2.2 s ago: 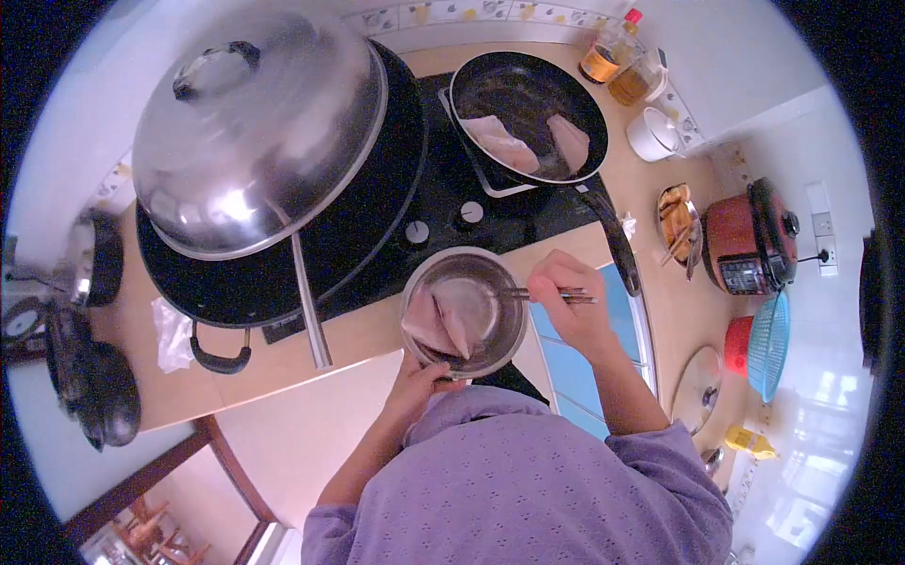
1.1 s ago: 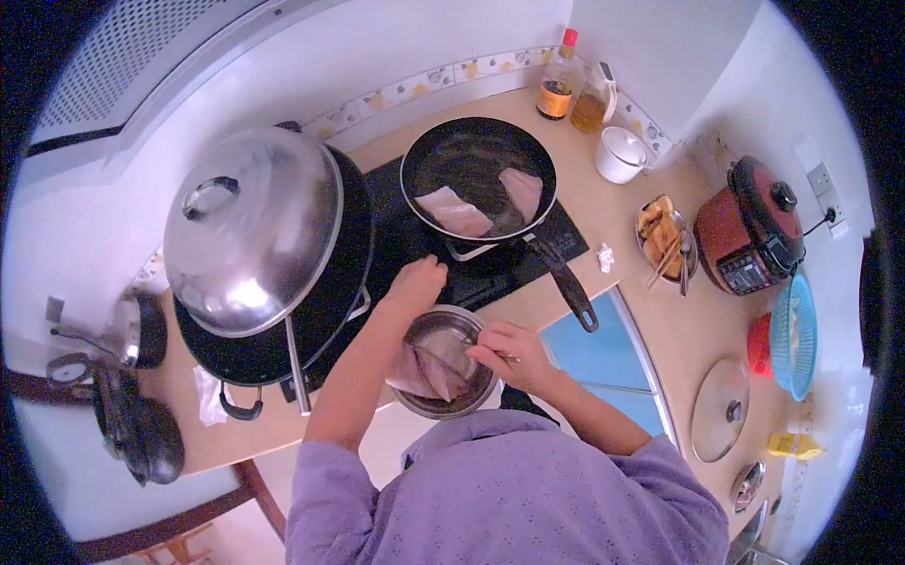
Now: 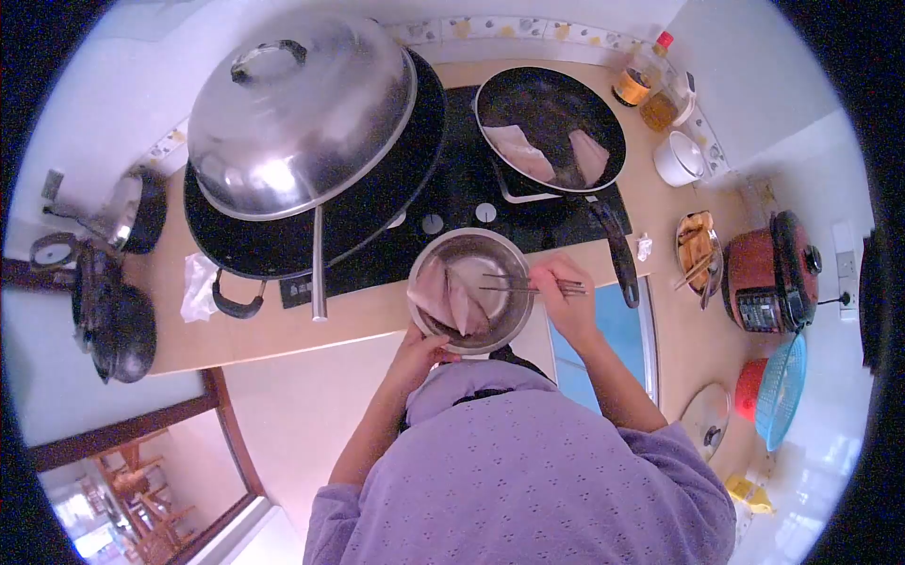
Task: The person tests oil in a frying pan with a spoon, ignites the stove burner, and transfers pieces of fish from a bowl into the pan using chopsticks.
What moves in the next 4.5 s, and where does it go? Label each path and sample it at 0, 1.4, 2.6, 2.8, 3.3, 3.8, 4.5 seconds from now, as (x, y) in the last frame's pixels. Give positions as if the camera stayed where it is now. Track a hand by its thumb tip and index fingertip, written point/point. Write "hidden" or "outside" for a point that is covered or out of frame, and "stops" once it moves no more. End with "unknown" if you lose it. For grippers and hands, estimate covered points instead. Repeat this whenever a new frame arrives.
stainless steel bowl: (471, 291) (528, 203) (547, 196) (551, 203) (511, 222) (500, 233) (504, 230)
pair of metal chopsticks: (532, 284) (606, 219) (599, 191) (600, 188) (622, 124) (595, 94) (601, 79)
fish piece with silver skin: (465, 304) (516, 213) (517, 204) (521, 198) (557, 112) (530, 109) (541, 103)
left hand: (446, 335)/(439, 309) (514, 281)/(480, 231) (531, 265)/(502, 221) (537, 269)/(511, 224) (503, 289)/(485, 259) (494, 301)/(470, 266) (504, 296)/(480, 267)
right hand: (536, 275)/(533, 282) (666, 200)/(641, 215) (642, 162)/(631, 182) (642, 162)/(631, 182) (661, 122)/(651, 127) (622, 82)/(612, 89) (600, 63)/(591, 70)

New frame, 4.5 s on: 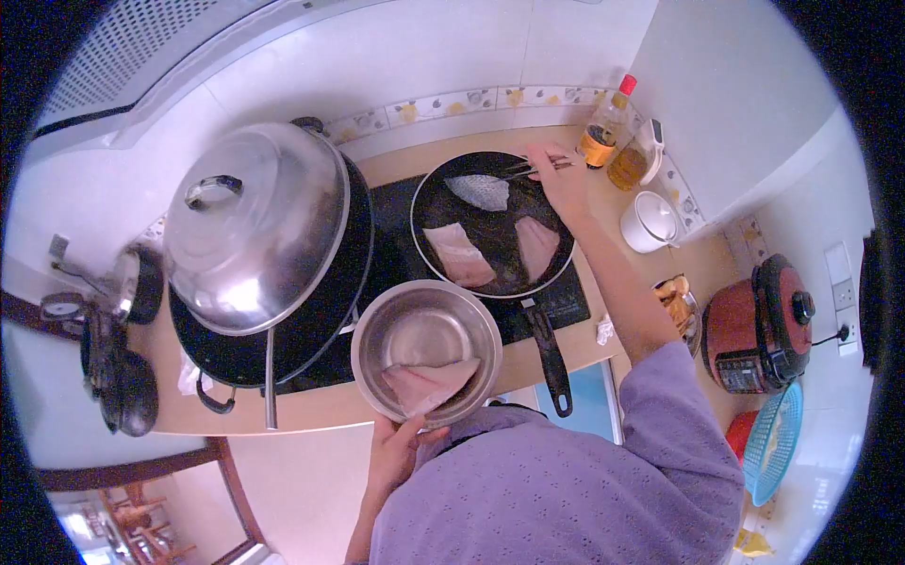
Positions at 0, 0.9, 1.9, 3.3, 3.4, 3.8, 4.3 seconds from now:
stainless steel bowl: (426, 353) (424, 378) (663, 425) hidden hidden hidden hidden
pair of metal chopsticks: (534, 167) (549, 188) (687, 239) (556, 170) (551, 178) (520, 171) (507, 142)
fish piece with silver skin: (479, 191) (479, 191) (479, 191) (487, 185) (488, 184) (470, 177) (463, 180)
left hand: (420, 418)/(405, 387) (411, 433)/(397, 400) (641, 449)/(636, 413) (567, 322)/(564, 349) (564, 321)/(558, 352) (558, 321)/(554, 349) (552, 325)/(547, 357)
right hand: (532, 149)/(525, 157) (551, 171)/(553, 184) (706, 203)/(685, 219) (550, 149)/(548, 164) (543, 167)/(546, 177) (510, 159)/(519, 168) (500, 118)/(504, 136)

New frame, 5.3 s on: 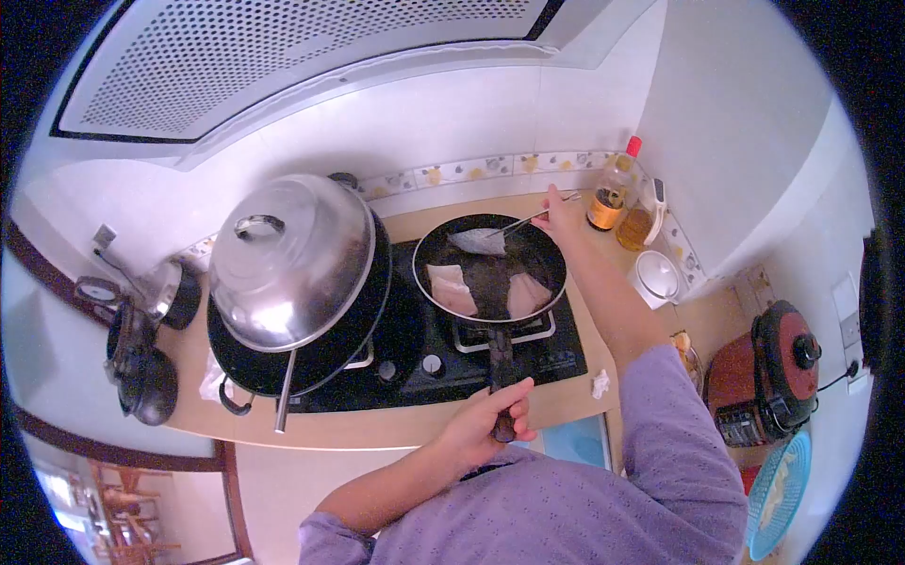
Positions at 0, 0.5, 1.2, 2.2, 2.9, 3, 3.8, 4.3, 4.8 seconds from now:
pair of metal chopsticks: (534, 216) (512, 232) (496, 222) (534, 213) (499, 218) (491, 221) (535, 224) (512, 216) (541, 213)
black frying pan: (491, 268) (483, 268) (459, 277) (464, 274) stops
fish piece with silver skin: (478, 242) (475, 241) (472, 238) (488, 253) (484, 255) (487, 256) (490, 256) (473, 246) (475, 245)
left hand: (525, 378)/(514, 403) (522, 377)/(511, 401) (522, 377)/(511, 402) (519, 380)/(509, 407) (515, 387)/(504, 407) (513, 388)/(502, 408) (508, 393)/(500, 409) (501, 391)/(493, 409) (479, 376)/(467, 396)
right hand: (550, 185)/(543, 201) (500, 228)/(508, 235) (490, 208)/(500, 215) (530, 184)/(537, 203) (497, 201)/(501, 212) (487, 205)/(492, 214) (526, 196)/(535, 215) (504, 189)/(516, 208) (530, 190)/(541, 209)

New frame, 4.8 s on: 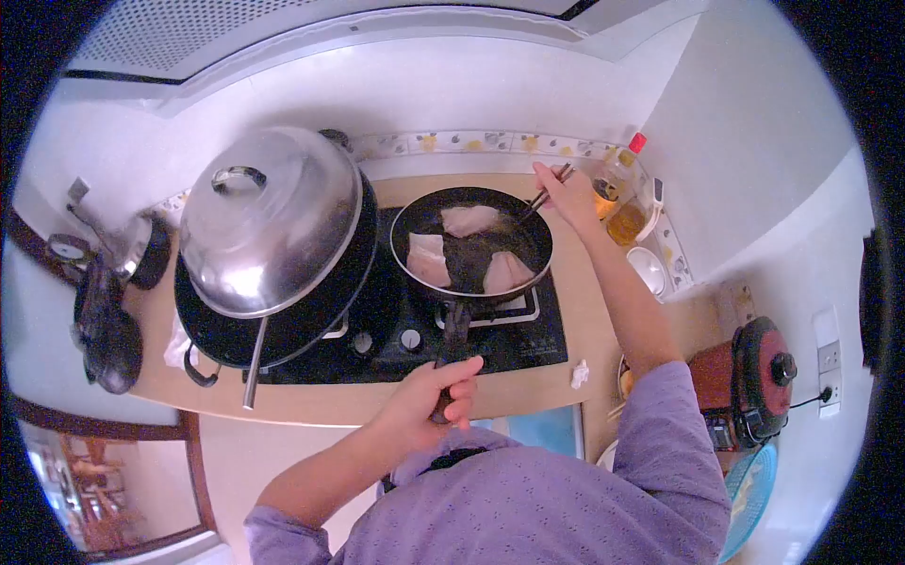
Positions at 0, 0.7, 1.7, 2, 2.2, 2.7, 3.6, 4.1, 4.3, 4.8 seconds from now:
pair of metal chopsticks: (543, 195) (574, 183) (584, 267) (548, 282) (592, 258) (561, 275) (567, 255) (571, 251) (580, 274) (686, 515)
black frying pan: (471, 243) (494, 240) (483, 242) (486, 251) stops
pink triangular fish piece: (506, 271) (506, 271) (506, 271) (506, 271) (506, 271) (512, 289) (492, 292) stops
fish piece with silver skin: (470, 219) (494, 213) (487, 221) stops
left hand: (475, 360)/(461, 382) (459, 401)/(460, 391) (464, 416)/(456, 404) (466, 413)/(460, 400) (465, 412)/(459, 398) (470, 409)/(462, 400) (471, 404)/(466, 394) (444, 394)/(466, 395) (417, 390)/(444, 418) (532, 485)/(533, 480)
right hand: (536, 170)/(543, 190) (587, 151)/(577, 166) (590, 251)/(586, 264) (554, 268)/(552, 281) (589, 241)/(583, 253) (555, 264)/(561, 272) (557, 236)/(550, 247) (577, 237)/(567, 250) (585, 256)/(572, 267) (704, 508)/(690, 509)

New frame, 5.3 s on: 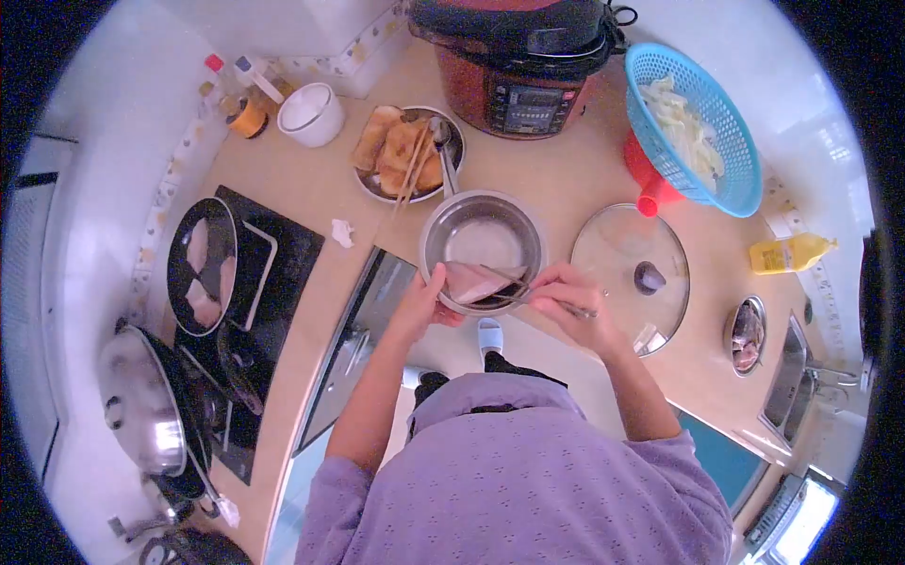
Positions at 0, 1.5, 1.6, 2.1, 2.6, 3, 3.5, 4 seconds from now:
stainless steel bowl: (482, 251) (437, 241) (438, 244) (462, 251) (494, 240) (486, 220) stops
pair of metal chopsticks: (534, 291) (501, 243) (499, 244) (528, 251) (562, 241) (457, 182) (246, 209) (219, 220)
triangular fish piece with silver skin: (475, 282) (420, 244) (420, 245) (460, 242) (502, 219) (394, 167) (229, 211) (223, 222)
left hand: (440, 263)/(447, 274) (383, 264)/(391, 262) (388, 267)/(395, 267) (413, 266)/(424, 273) (455, 257)/(474, 270) (378, 308)/(403, 306) (254, 450)/(282, 445) (248, 445)/(271, 441)
right hand: (537, 304)/(536, 296) (551, 211)/(526, 230) (549, 212)/(524, 232) (581, 222)/(555, 241) (617, 231)/(594, 243) (511, 157)/(488, 178) (268, 177)/(262, 196) (212, 189)/(221, 205)

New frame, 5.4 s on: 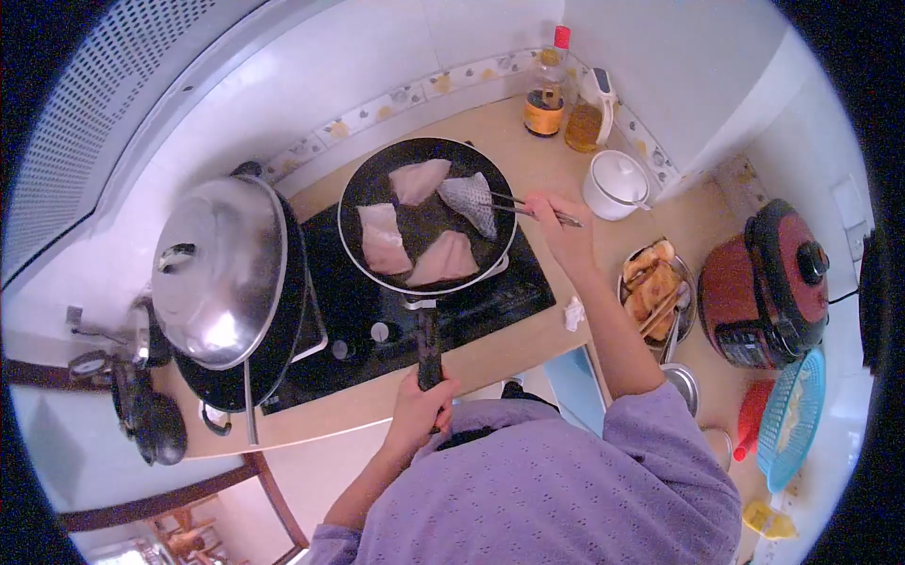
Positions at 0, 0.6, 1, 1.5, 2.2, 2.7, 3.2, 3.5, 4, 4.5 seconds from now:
pair of metal chopsticks: (520, 208) (488, 167) (473, 164) (451, 160) (416, 180) (420, 172) (421, 153) (415, 163) (403, 217) (408, 201)
rectangular fish piece: (383, 237) (383, 237) (383, 237) (383, 237) (383, 237) (383, 237) (383, 237) (383, 237) (374, 245) (355, 251)
fish piece with silver skin: (419, 181) (419, 181) (420, 185) (404, 189) (393, 191) (394, 192) (391, 195) (375, 199) stops
left hand: (457, 384)/(445, 381) (445, 381)/(435, 382) (436, 381)/(428, 381) stops
right hand: (537, 198)/(529, 204) (500, 148)/(496, 160) (479, 140)/(477, 158) (451, 139)/(453, 150) (407, 161)/(412, 171) (411, 144)/(420, 166) (404, 141)/(420, 142) (398, 148)/(407, 154) (395, 209)/(403, 211) (398, 186)/(404, 190)

